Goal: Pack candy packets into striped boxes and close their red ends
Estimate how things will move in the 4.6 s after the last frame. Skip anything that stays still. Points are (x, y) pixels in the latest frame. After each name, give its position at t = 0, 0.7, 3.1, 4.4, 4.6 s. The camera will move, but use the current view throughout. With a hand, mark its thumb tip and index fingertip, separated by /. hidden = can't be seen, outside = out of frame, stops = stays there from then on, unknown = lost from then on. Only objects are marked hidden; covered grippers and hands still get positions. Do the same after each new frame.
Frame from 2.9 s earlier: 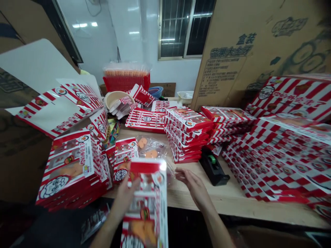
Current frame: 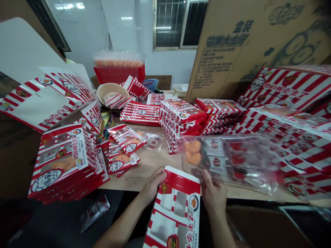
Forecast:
red-and-white striped candy box: (173, 212) (180, 210) hidden (141, 136) (141, 136)
red-and-white striped candy box: (119, 158) (119, 158) (151, 158) (158, 163) (162, 202)
clear plastic candy packet: (228, 161) (193, 162) hidden hidden hidden
clear plastic candy packet: (151, 141) (151, 141) hidden (220, 158) (238, 157)
left hand: (166, 172)/(166, 177) (170, 175)/(162, 183) (128, 120)/(129, 119) (149, 155)/(150, 154) (152, 163)/(153, 164)
right hand: (203, 170)/(196, 171) (211, 154)/(212, 143) unknown

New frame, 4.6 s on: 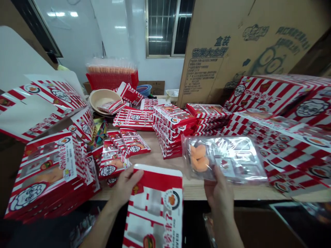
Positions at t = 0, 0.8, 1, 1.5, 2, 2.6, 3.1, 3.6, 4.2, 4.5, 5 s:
red-and-white striped candy box: (154, 210) (168, 228) (169, 230) (165, 229) (164, 229) (160, 227) (160, 225) (149, 207) (160, 174) (162, 164) (161, 165)
clear plastic candy packet: (223, 159) (183, 167) (182, 169) (176, 181) (170, 189) (159, 228) (157, 230) (145, 209) (161, 158) (164, 151) (161, 156)
left hand: (143, 170)/(145, 171) (162, 191)/(161, 197) (163, 195)/(159, 199) (154, 191)/(152, 196) (152, 189)/(147, 192) (151, 185)/(145, 194) (148, 183)/(147, 192) (143, 161)/(144, 168) (155, 178)/(147, 161) (149, 165)/(135, 152) (146, 159)/(154, 160)
right hand: (213, 164)/(212, 159) (202, 154)/(202, 144) (197, 149)/(197, 141) (192, 160)/(187, 154) (183, 171)/(178, 172) (183, 189)/(186, 194) (179, 206)/(175, 211) (176, 194)/(175, 189) (169, 173)/(172, 166) unknown

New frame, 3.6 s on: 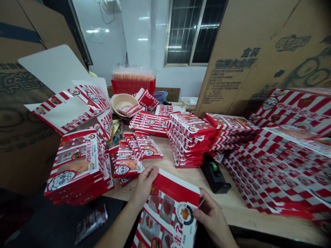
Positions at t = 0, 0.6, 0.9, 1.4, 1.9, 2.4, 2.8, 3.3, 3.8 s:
red-and-white striped candy box: (168, 214) (182, 183) (184, 173) (180, 175) (175, 174) (176, 175) (178, 175) (182, 175) (181, 175)
clear plastic candy packet: (164, 215) (185, 167) (187, 161) (181, 166) hidden hidden hidden hidden hidden
left hand: (159, 166)/(159, 173) (170, 186)/(164, 167) (165, 171)/(153, 156) (162, 164)/(169, 167) (167, 163)/(172, 168) (170, 161)/(172, 162) (172, 172)/(174, 173) stops
right hand: (194, 207)/(192, 202) (187, 184)/(191, 176) unknown

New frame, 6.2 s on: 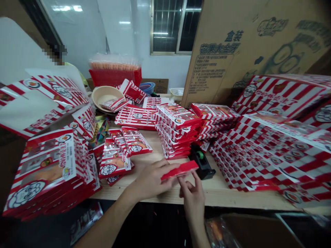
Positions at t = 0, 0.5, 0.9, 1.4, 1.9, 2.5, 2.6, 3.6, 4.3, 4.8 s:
red-and-white striped candy box: (136, 141) (136, 140) (141, 162) (154, 168) (154, 185) (149, 171) (149, 170) (148, 173) (153, 173) (155, 174)
red-and-white striped candy box: (178, 174) (184, 190) (189, 191) stops
left hand: (173, 176)/(183, 168) (140, 150)/(143, 144) (122, 188)/(119, 176) (139, 166)/(132, 153) (137, 172)/(143, 168) (140, 166)/(148, 161) (140, 163)/(146, 165) (140, 178)/(147, 167) (144, 171)/(148, 169) (144, 170)/(147, 168)
right hand: (183, 175)/(191, 166) (189, 171)/(189, 170) (164, 167)/(159, 163) (164, 166)/(174, 151) (169, 170)/(164, 169) (167, 160)/(167, 163) (165, 161)/(166, 163) (166, 173)/(159, 171) (198, 157)/(194, 157) (212, 169)/(211, 170)

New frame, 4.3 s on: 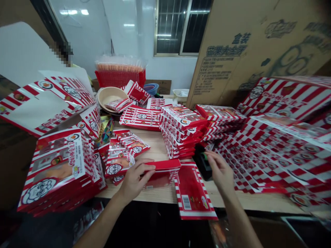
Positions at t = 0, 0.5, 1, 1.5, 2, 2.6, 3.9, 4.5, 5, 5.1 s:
red-and-white striped candy box: (132, 143) (132, 143) (132, 143) (132, 143) (132, 143) (133, 138) (153, 171) (151, 175) (151, 175) (151, 178)
red-and-white striped candy box: (160, 173) (165, 174) (168, 174) (174, 169) (195, 188) (190, 184) (199, 184) stops
left hand: (151, 170)/(156, 169) (151, 169)/(154, 168) (160, 173)/(162, 171) (163, 176)/(172, 166) (192, 210)/(195, 194) (146, 146)/(145, 140) (139, 169)/(135, 160) (142, 167)/(149, 172) (143, 170)/(148, 175) (144, 176)/(150, 169)
right hand: (204, 158)/(200, 158) (217, 170)/(216, 171) (219, 179)/(215, 184) (171, 166)/(186, 157) (221, 194)/(217, 187) (193, 195)/(195, 183) (166, 170)/(164, 160) (169, 166)/(164, 167) (162, 170)/(161, 167) (162, 171)/(162, 170)

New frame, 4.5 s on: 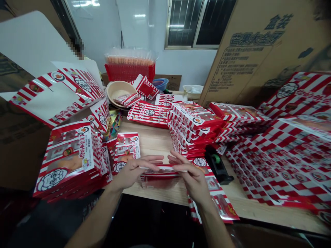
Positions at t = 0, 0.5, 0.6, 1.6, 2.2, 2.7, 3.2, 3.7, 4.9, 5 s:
red-and-white striped candy box: (159, 176) (158, 176) (158, 179) (155, 179) (158, 178) (163, 179) (180, 179) (184, 177) (224, 196) (215, 192)
left hand: (150, 167)/(157, 172) (151, 169)/(156, 175) (152, 175)/(159, 169) (153, 174)/(162, 169) (151, 181)/(161, 174) (150, 179)/(161, 175) (160, 174)/(169, 168) (165, 175)/(169, 169) outside outside/(233, 226)
right hand: (179, 168)/(173, 169) (171, 172)/(170, 168) (171, 172)/(171, 171) (165, 176)/(162, 172) (173, 182)/(168, 174) (176, 189)/(169, 181) (226, 169)/(226, 175) (226, 182)/(231, 190) unknown

